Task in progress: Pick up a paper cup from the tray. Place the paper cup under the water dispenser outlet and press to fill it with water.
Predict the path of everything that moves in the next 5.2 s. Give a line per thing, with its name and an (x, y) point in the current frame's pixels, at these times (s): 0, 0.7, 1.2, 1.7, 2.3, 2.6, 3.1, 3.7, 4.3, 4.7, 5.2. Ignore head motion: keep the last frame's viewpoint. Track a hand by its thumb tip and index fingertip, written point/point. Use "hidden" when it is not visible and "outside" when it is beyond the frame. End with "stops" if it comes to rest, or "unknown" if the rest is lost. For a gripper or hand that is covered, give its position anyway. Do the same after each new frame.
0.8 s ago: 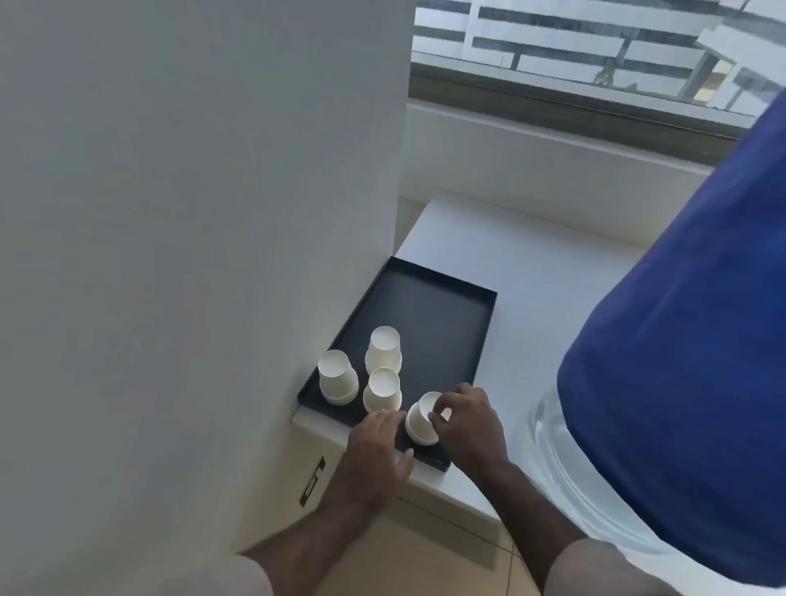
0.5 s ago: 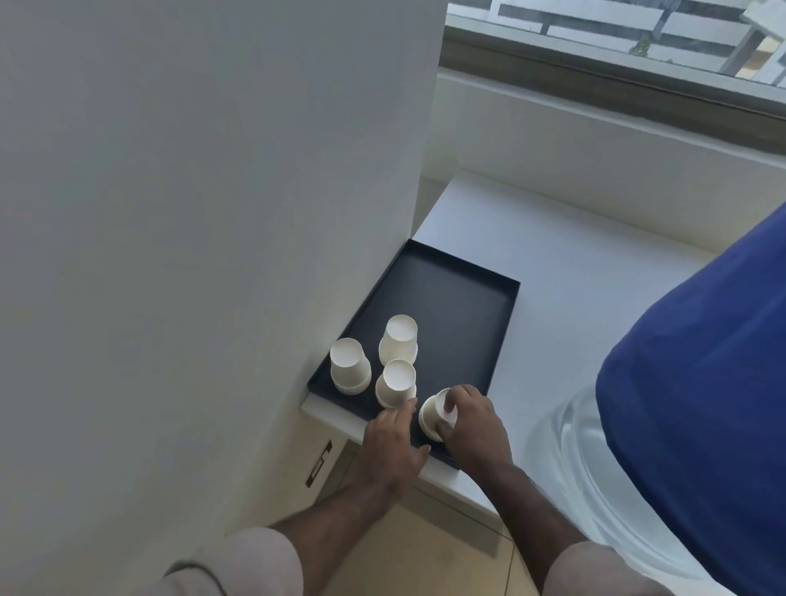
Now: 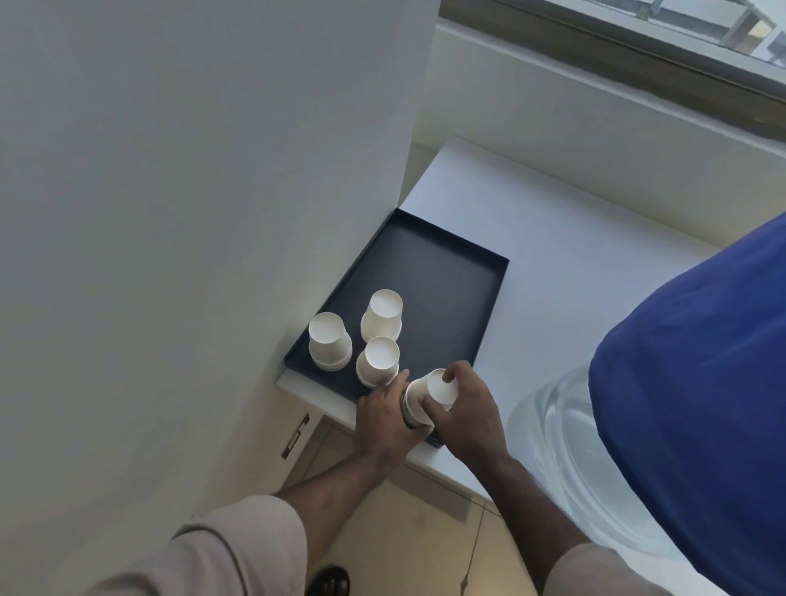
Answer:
white paper cup: (432, 394) (475, 381) (509, 472) (504, 555) (523, 566) (533, 561) (541, 563) stops
left hand: (432, 427)/(403, 372) (428, 429)/(393, 375) (530, 480)/(492, 430) outside/(502, 530) outside/(516, 542) outside/(528, 539) (568, 595)/(540, 536) (570, 594)/(538, 534) (571, 595)/(538, 534) (570, 595)/(540, 535) (563, 593)/(539, 538)
right hand: (421, 397)/(446, 382) (472, 383)/(508, 357) (545, 495)/(533, 467) outside outside outside outside/(586, 590) outside/(586, 586) (600, 594)/(585, 574) (597, 592)/(580, 566) (603, 594)/(588, 582)

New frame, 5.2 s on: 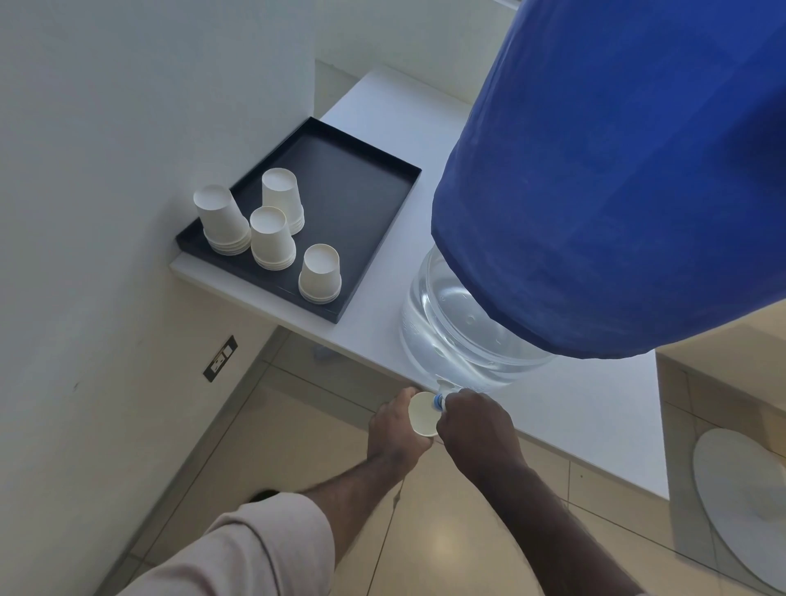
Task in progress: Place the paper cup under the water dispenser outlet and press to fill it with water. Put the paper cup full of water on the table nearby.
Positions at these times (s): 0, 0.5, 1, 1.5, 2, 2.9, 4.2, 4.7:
white paper cup: (424, 414) (424, 413) (424, 414) (423, 411) (420, 413) (427, 462) (620, 421) (596, 413)
left hand: (442, 435)/(425, 394) (446, 437)/(425, 392) (444, 438)/(424, 394) (445, 436)/(424, 396) (439, 436)/(420, 396) (449, 494)/(430, 443) (612, 448)/(615, 400) (591, 434)/(590, 386)
right hand: (456, 406)/(449, 404) (453, 407)/(449, 408) (454, 408)/(451, 410) (449, 412)/(451, 421) (435, 425)/(441, 411) (452, 475)/(442, 457) (650, 441)/(642, 419) (623, 435)/(613, 412)

